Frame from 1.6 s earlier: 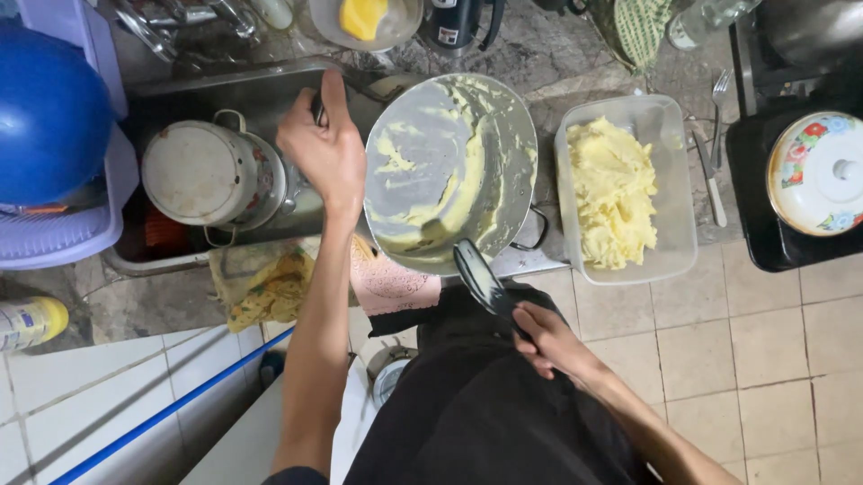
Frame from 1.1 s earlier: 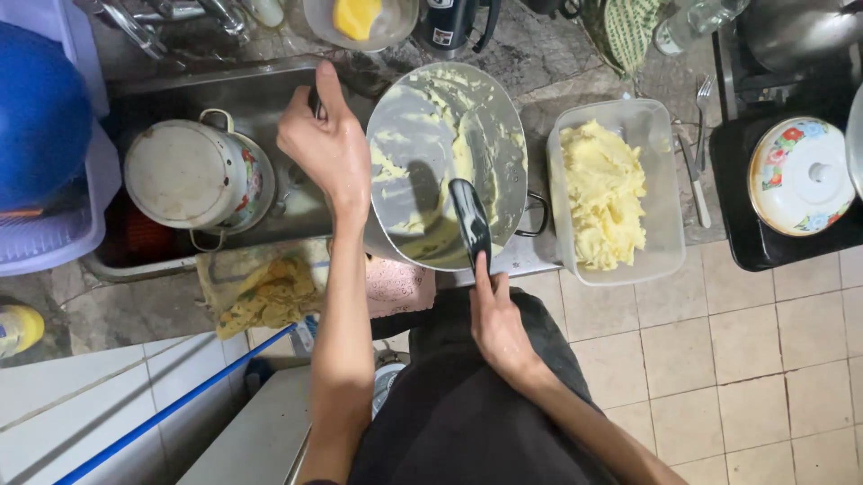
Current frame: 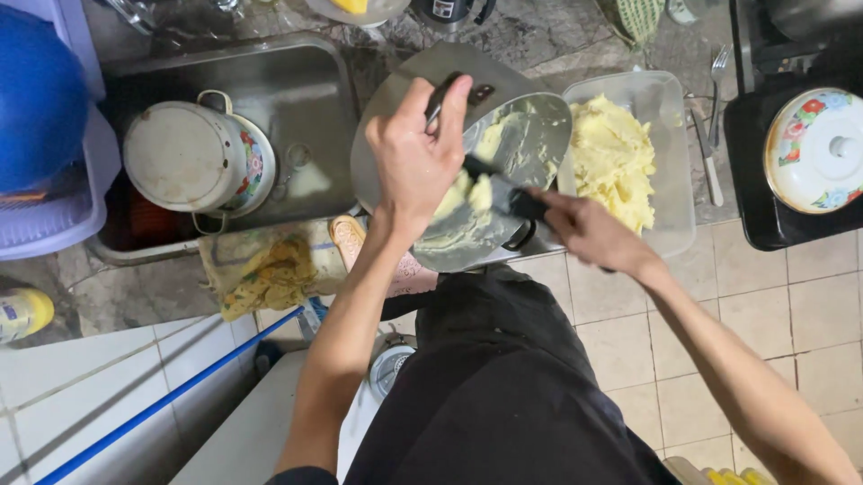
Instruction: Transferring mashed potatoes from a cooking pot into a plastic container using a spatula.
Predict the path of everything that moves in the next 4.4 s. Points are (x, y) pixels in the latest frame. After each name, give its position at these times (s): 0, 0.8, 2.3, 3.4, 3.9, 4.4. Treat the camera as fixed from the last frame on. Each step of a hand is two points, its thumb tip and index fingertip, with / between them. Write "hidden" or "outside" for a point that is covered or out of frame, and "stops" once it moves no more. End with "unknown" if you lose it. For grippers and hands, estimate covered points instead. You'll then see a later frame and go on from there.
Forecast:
large metal pot with black handles: (465, 159) (483, 142) (478, 171) (465, 167) (465, 153) (466, 146)
black plastic spatula: (526, 203) (487, 251) (455, 174) (459, 135) (438, 125) (471, 109)
left hand: (459, 85)/(450, 99) (447, 122)/(433, 156) (378, 58)/(373, 98) (380, 40)/(370, 75) (367, 36)/(356, 65) (373, 35)/(361, 49)
right hand: (545, 229)/(521, 203) (488, 253)/(458, 234) (483, 202)/(450, 136) (480, 190)/(461, 122) (458, 178)/(445, 109) (487, 151)/(475, 89)

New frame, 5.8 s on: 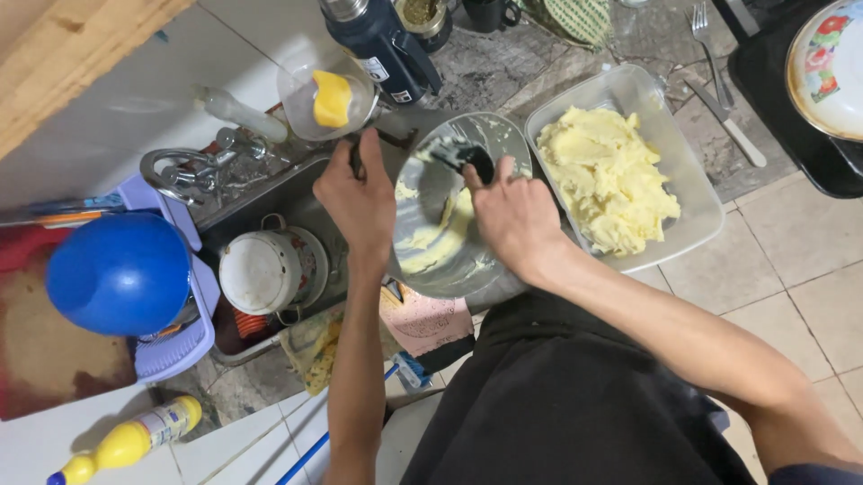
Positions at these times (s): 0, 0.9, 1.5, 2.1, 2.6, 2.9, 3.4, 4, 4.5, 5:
large metal pot with black handles: (460, 202) (439, 205) (442, 211) (447, 194) (445, 200) (441, 199) (448, 197) (443, 196) (456, 209) (440, 228)
black plastic spatula: (481, 170) (442, 190) (441, 237) (458, 257) (437, 238) (447, 229) (469, 240) (458, 223) (481, 220) (467, 222)
left hand: (370, 135)/(372, 153) (335, 157)/(337, 170) (363, 152)/(355, 181) (373, 161)/(359, 193) (381, 158)/(376, 161) (394, 157)/(379, 177) (399, 153)/(383, 179) (400, 144)/(381, 175) (385, 130)/(377, 148) (349, 145)/(346, 161)
right hand: (495, 203)/(481, 173) (476, 217)/(452, 204) (455, 243)/(454, 239) (484, 278)/(482, 271) (461, 263)/(459, 257) (468, 252)/(468, 250) (491, 268)/(492, 264) (466, 238)/(467, 234) (486, 237)/(475, 228) (488, 245)/(477, 229)

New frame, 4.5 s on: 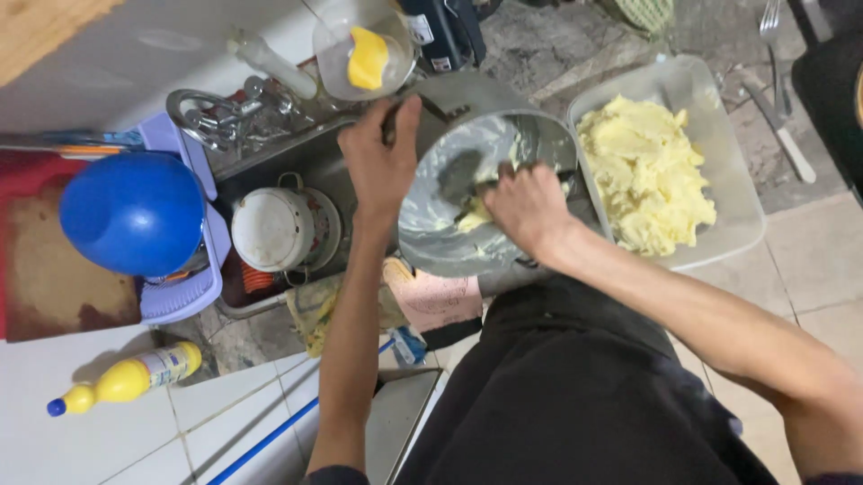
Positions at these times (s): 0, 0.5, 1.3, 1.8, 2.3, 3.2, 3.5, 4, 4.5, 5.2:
large metal pot with black handles: (480, 178) (463, 200) (423, 222) (426, 226) (428, 212) (425, 206) (428, 205) (424, 202) (428, 195) (436, 194)
black plastic spatula: (504, 193) (488, 195) (404, 239) (453, 239) (422, 234) (445, 254) (440, 260) (437, 256) (421, 262) (433, 248)
left hand: (407, 95)/(398, 115) (369, 114)/(366, 131) (293, 205)/(312, 223) (311, 199)/(325, 218) (304, 203)/(318, 225) (307, 196)/(317, 226) (313, 190)/(321, 218) (313, 192)/(322, 221) (318, 195)/(325, 226) (342, 177)/(337, 210)
right hand: (509, 210)/(498, 201) (510, 218)/(500, 203) (418, 238)/(397, 231) (468, 263)/(471, 262) (433, 235)/(421, 242) (472, 266)/(448, 240) (474, 277)/(460, 271) (474, 267)/(438, 236) (430, 276)/(412, 253) (470, 273)/(453, 254)

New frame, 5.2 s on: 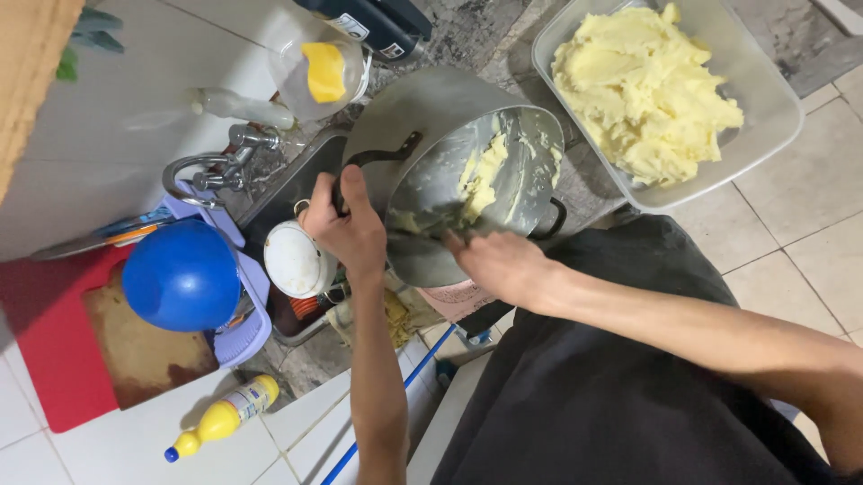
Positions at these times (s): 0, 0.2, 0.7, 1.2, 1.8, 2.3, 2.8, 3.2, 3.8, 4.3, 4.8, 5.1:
large metal pot with black handles: (456, 176) (462, 175) (501, 146) (500, 126) (482, 138) (444, 144) (438, 141) (439, 151) (439, 138) (447, 149) (457, 139) (455, 149)
black plastic spatula: (456, 232) (498, 224) (544, 197) (524, 172) (517, 216) (546, 190) (534, 214) (527, 193) (517, 214) (530, 185) (537, 155) (545, 148)
left hand: (349, 166)/(347, 202) (356, 158)/(352, 192) (415, 99)/(406, 121) (437, 90)/(417, 131) (429, 90)/(417, 124) (437, 85)/(422, 106) (430, 78)/(417, 97) (428, 78)/(415, 99) (432, 73)/(418, 95) (450, 73)/(433, 89) (466, 69)/(449, 87) (467, 68)/(448, 86)
right hand: (497, 256)/(478, 237) (527, 244)/(522, 241) (571, 218)/(539, 171) (559, 234)/(533, 172) (554, 227)/(518, 190) (586, 223)/(550, 185) (576, 244)/(542, 197) (571, 224)/(536, 166) (546, 237)/(519, 190) (546, 194)/(508, 168) (533, 173)/(532, 164) (547, 161)/(547, 158)

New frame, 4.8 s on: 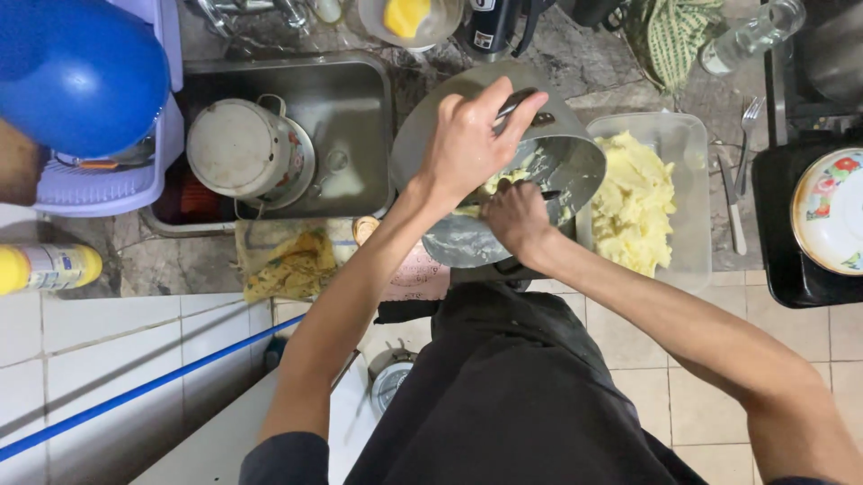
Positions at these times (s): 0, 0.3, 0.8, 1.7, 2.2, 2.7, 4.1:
large metal pot with black handles: (498, 163) (494, 171) (501, 169) (489, 184) (491, 183) (494, 176) (596, 215)
black plastic spatula: (506, 202) (515, 198) (540, 193) (553, 180) (563, 204) (546, 197) (778, 251)
left hand: (536, 109)/(509, 117) (539, 109)/(511, 116) (543, 113)/(514, 120) (560, 104)/(527, 117) (560, 107)/(529, 117) (540, 125)/(523, 130) (541, 108)/(505, 146)
right hand: (499, 216)/(497, 208) (515, 209)/(512, 207) (539, 212)/(536, 208) (549, 195)/(559, 184) (545, 205)/(553, 208) (544, 202)/(547, 197) (774, 290)/(781, 249)

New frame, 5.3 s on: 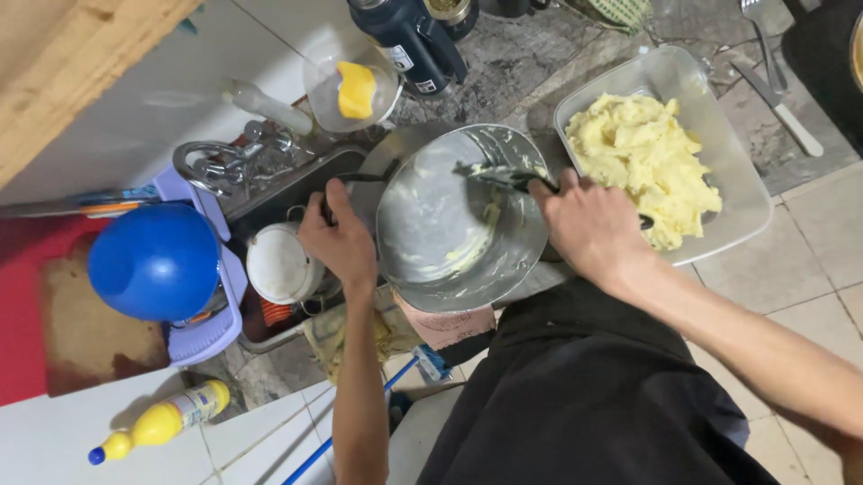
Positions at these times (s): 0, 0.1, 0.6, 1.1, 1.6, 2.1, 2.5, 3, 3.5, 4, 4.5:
large metal pot with black handles: (456, 216) (458, 205) (460, 186) (456, 176) (459, 179) (457, 176) (461, 170) (463, 172) (458, 178) (455, 181) (455, 174)
black plastic spatula: (542, 183) (558, 163) (521, 166) (502, 172) (489, 208) (510, 216) (517, 205) (490, 236) (531, 203) (529, 230) (515, 232)
left hand: (330, 179)/(341, 208) (354, 162)/(360, 188) (450, 130)/(439, 150) (449, 133)/(434, 156) (454, 134)/(439, 155) (456, 133)/(438, 160) (457, 134)/(441, 161) (456, 130)/(441, 156) stops
right hand: (561, 207)/(541, 183) (562, 193)/(544, 162) (534, 188)/(531, 169) (506, 205)/(510, 207) (498, 227)/(496, 221) (509, 238)/(509, 234) (525, 234)/(520, 219) (506, 251)/(495, 235) (556, 221)/(541, 193) (548, 247)/(529, 210) (524, 251)/(506, 223)

